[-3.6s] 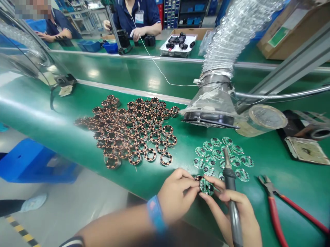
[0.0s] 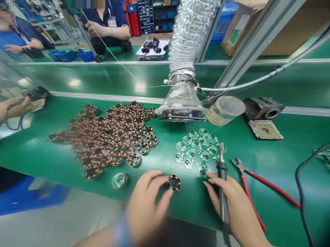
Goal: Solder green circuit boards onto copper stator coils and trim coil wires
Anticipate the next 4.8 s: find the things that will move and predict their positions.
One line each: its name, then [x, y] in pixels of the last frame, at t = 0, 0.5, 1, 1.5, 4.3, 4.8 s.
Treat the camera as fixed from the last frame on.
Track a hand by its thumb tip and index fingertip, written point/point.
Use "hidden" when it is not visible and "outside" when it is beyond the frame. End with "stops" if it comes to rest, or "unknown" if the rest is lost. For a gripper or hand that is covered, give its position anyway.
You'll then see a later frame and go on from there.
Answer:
soldering iron: [223, 185] [213, 185] [216, 185] [188, 180] hidden hidden
copper stator coil: [174, 183] [173, 182] [173, 182] [170, 185] hidden [166, 183]
round green circuit board: [204, 170] [200, 179] [194, 179] [172, 180] [174, 176] [180, 175]
left hand: [168, 188]/[169, 179] [161, 179]/[164, 174] [157, 184]/[160, 186] [165, 181]/[168, 181] [165, 180]/[165, 179] [158, 170]/[157, 169]
right hand: [208, 183]/[209, 180] [209, 188]/[203, 188] [196, 188]/[201, 186] [178, 190]/[174, 185] unknown

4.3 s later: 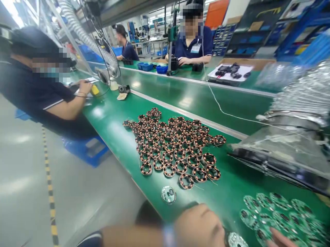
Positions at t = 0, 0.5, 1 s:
copper stator coil: hidden [227, 245] outside
round green circuit board: [237, 241] outside outside
left hand: [219, 236]/[219, 234] [218, 217]/[212, 212] outside/[237, 240]

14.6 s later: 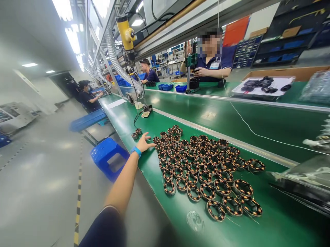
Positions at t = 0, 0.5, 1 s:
copper stator coil: hidden [150, 139] outside
left hand: [152, 139]/[151, 136] [152, 137]/[152, 134] outside/[258, 246]

